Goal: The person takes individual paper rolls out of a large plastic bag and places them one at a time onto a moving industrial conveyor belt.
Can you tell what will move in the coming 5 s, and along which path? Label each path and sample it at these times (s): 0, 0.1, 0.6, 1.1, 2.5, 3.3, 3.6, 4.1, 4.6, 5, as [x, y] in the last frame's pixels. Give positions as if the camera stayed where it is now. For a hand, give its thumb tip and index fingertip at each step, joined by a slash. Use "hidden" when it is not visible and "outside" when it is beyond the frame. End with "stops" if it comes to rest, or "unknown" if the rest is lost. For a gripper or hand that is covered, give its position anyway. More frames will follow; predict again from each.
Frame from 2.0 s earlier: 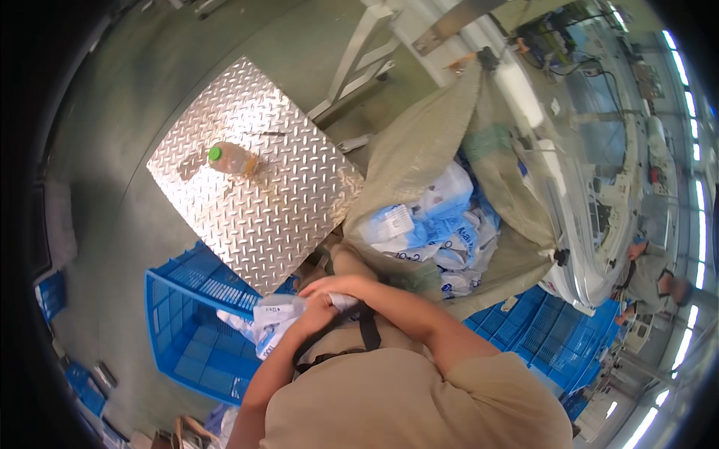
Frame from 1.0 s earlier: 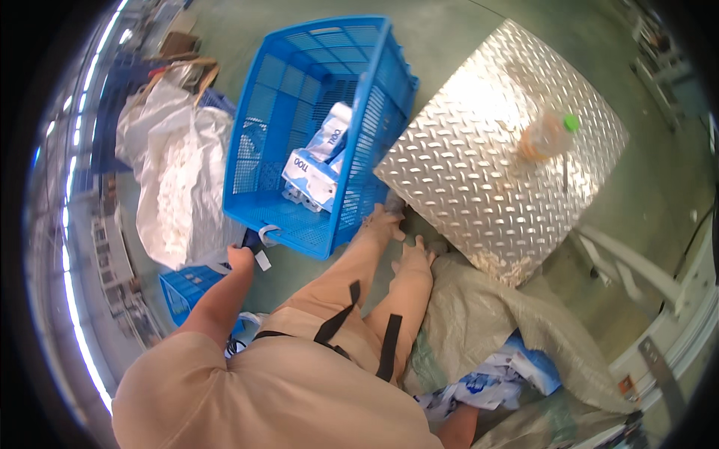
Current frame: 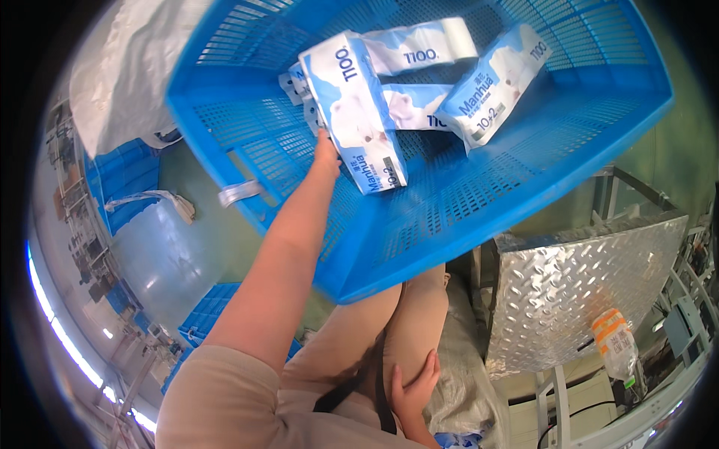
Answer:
white and blue paper roll pack: [354, 110] [354, 112] [373, 111] [383, 112] [552, 356] [547, 353] [559, 373] [567, 376] [544, 357] [560, 370]
thin black utility knife: [585, 343] [585, 343] [585, 343] [585, 343] [585, 312] [556, 363] [566, 351] [577, 337] stops
left hand: [324, 127]/[339, 139] [320, 131]/[339, 136] [340, 113]/[362, 116] [380, 106]/[348, 98] [597, 313]/[623, 276] [611, 285]/[605, 260] [595, 337]/[618, 317] [522, 377]/[528, 379] [480, 360]/[484, 356] [530, 356]/[555, 371]
right hand: [397, 370]/[436, 354] [401, 372]/[438, 355] [412, 372]/[445, 357] [406, 369]/[441, 353] [579, 314]/[577, 317] [539, 384]/[555, 372] [537, 409]/[550, 400] [556, 387]/[578, 383] [580, 362]/[582, 358] [524, 384]/[563, 385]

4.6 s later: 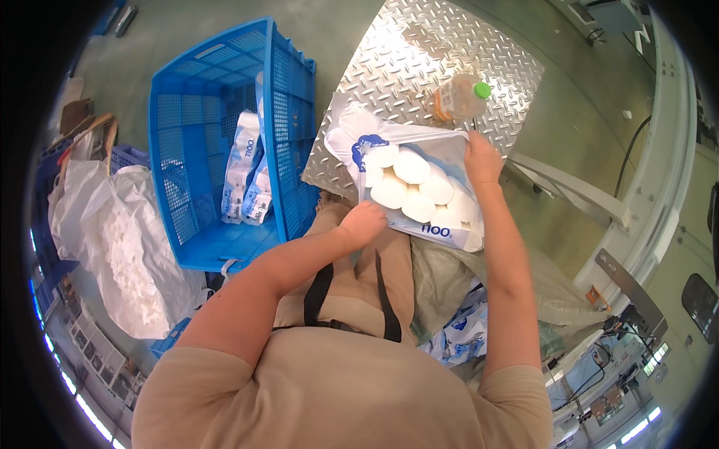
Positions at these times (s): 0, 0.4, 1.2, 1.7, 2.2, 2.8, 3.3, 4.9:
white and blue paper roll pack: [407, 180] [415, 170] [443, 203] stops
pair of white paper rolls: [427, 198] [428, 196] [469, 211] [573, 386] [531, 393] [567, 391] hidden hidden
pair of white paper rolls: [399, 180] [405, 176] [411, 160] [457, 202] [493, 255] [530, 338] [542, 440] hidden
pair of white paper rolls: [377, 164] hidden hidden hidden hidden hidden hidden [374, 140]
left hand: [379, 229]/[380, 224] [394, 191]/[432, 174] [408, 198]/[427, 164] [445, 214]/[461, 187] [513, 284]/[514, 248] [546, 375]/[558, 336] outside/[566, 434] [384, 182]/[397, 168]
right hand: [471, 142]/[470, 138] [419, 208]/[438, 173] [460, 247]/[488, 223] [556, 431]/[566, 409] [525, 415]/[526, 406] [540, 420]/[550, 405] outside [440, 226]/[451, 207]

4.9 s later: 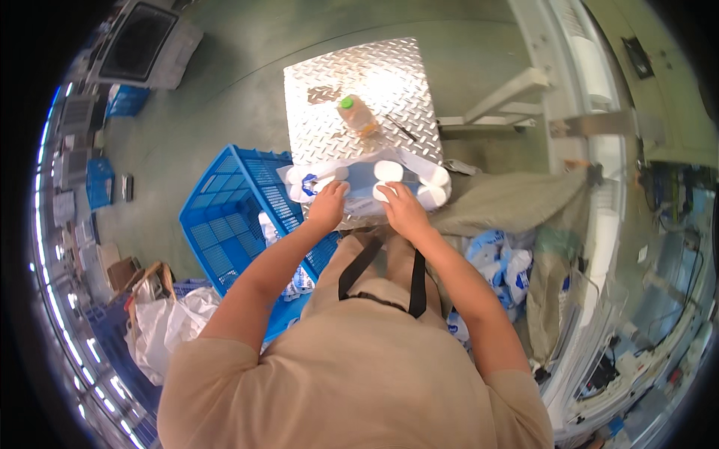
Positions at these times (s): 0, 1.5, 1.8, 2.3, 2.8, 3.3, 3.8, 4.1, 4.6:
white and blue paper roll pack: [366, 185] [366, 185] [366, 185] [366, 185] [366, 185] [363, 187] [360, 188] [371, 186] [349, 190]
pair of white paper rolls: [386, 181] [590, 336] [566, 346] hidden hidden hidden hidden hidden hidden
pair of white paper rolls: [333, 180] [608, 244] [637, 299] [599, 352] [571, 365] hidden hidden hidden hidden
pair of white paper rolls: [434, 187] [434, 187] [434, 187] [434, 187] [434, 187] [434, 187] [434, 187] [434, 187] [392, 189]
left hand: [344, 202]/[347, 187] [607, 229]/[596, 209] [653, 280]/[639, 264] [611, 368]/[610, 338] [596, 342]/[595, 331] [577, 288]/[590, 276] [315, 232]/[315, 225] [347, 194]/[351, 187] [369, 180]/[366, 175]
right hand: [386, 205]/[383, 187] [591, 363]/[592, 349] [574, 359]/[566, 352] [599, 372]/[601, 354] [569, 412]/[569, 402] [599, 361]/[606, 358] [400, 200]/[396, 194] [430, 197]/[426, 173] [403, 211]/[395, 178]

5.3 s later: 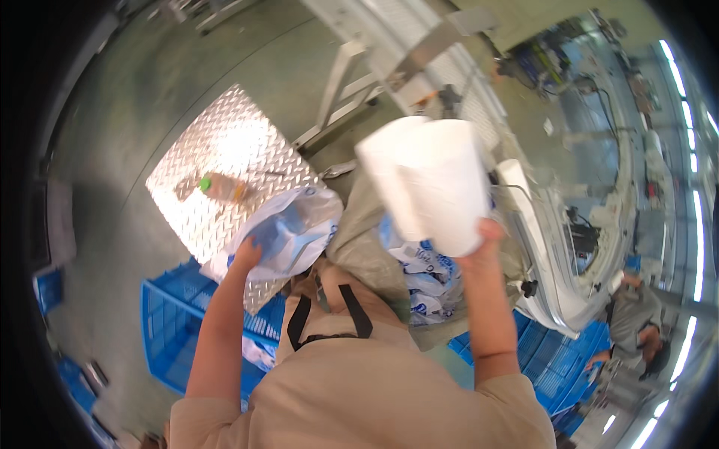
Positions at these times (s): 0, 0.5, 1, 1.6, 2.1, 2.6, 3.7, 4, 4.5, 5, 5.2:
white and blue paper roll pack: [283, 233] [278, 230] [279, 234] [274, 234] [280, 242] [277, 219] [278, 246] [284, 266] [455, 286] [406, 231] [420, 234]
pair of white paper rolls: [429, 183] [568, 242] [551, 251] hidden hidden hidden hidden hidden hidden hidden hidden
pair of white paper rolls: hidden hidden hidden hidden hidden [248, 261] [571, 270] [559, 257] [556, 240] hidden hidden
left hand: [260, 245]/[253, 236] [256, 249]/[252, 243] [241, 243]/[237, 245] [220, 258]/[215, 272] [223, 265]/[229, 268] [253, 250]/[258, 251] [219, 265]/[244, 266] [241, 284]/[249, 286] [425, 301]/[435, 290] [319, 276]/[318, 269] [287, 342]/[285, 340]
right hand: [482, 220]/[449, 180] [590, 261]/[577, 245] [565, 263]/[554, 252] [552, 235]/[553, 231] [273, 242]/[266, 234] [272, 256]/[240, 243] [590, 277]/[579, 269] [577, 262]/[568, 258] [469, 301]/[485, 248] [424, 234]/[419, 219] [427, 226]/[425, 214]

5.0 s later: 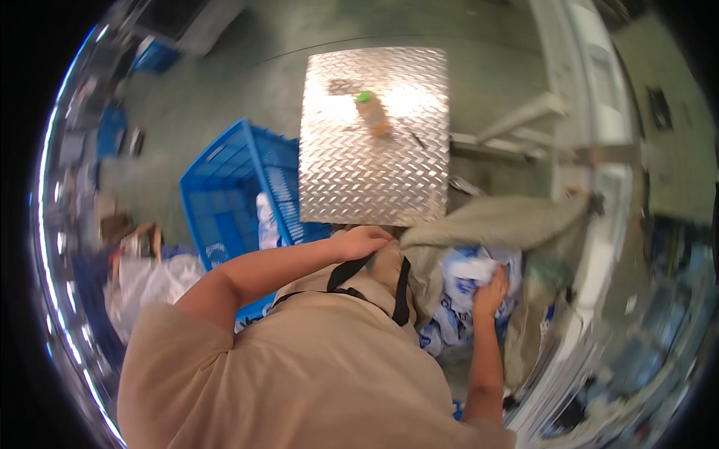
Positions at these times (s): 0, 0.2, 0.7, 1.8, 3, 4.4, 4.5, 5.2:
white and blue paper roll pack: [472, 273] [478, 286] hidden hidden hidden hidden hidden hidden
white and blue paper roll pack: [275, 188] [275, 188] [275, 188] [243, 207] [370, 211] [326, 194] [318, 190] [255, 222]
left hand: [383, 244]/[386, 239] [306, 268]/[305, 265] [288, 293]/[279, 295] [230, 218]/[235, 214] [287, 206]/[297, 208] [219, 228]/[227, 212] [219, 228]/[226, 211] [216, 205]/[229, 182]
right hand: [482, 288]/[489, 273] [487, 284]/[494, 275] [511, 263]/[518, 255] [362, 289]/[372, 265] [440, 187]/[455, 179] [375, 203]/[400, 135] [355, 219]/[380, 131] [312, 180]/[315, 138]

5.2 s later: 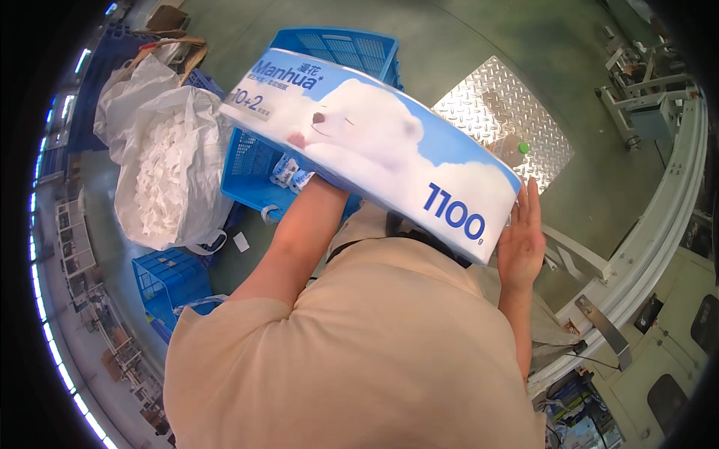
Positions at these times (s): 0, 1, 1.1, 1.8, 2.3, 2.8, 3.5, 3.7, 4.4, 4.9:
white and blue paper roll pack: [371, 148] [388, 167] [401, 172] [387, 153] [416, 140] [403, 161] [452, 122] [457, 135] [438, 136] [445, 97]
right hand: [525, 225]/[526, 181] [512, 199]/[502, 191] [508, 191]/[493, 184] [435, 141]/[424, 116] [453, 127]/[447, 111] [487, 161]/[480, 143] [491, 127]/[476, 115] [502, 133]/[478, 121] [457, 201]/[458, 175] [460, 215]/[470, 165]

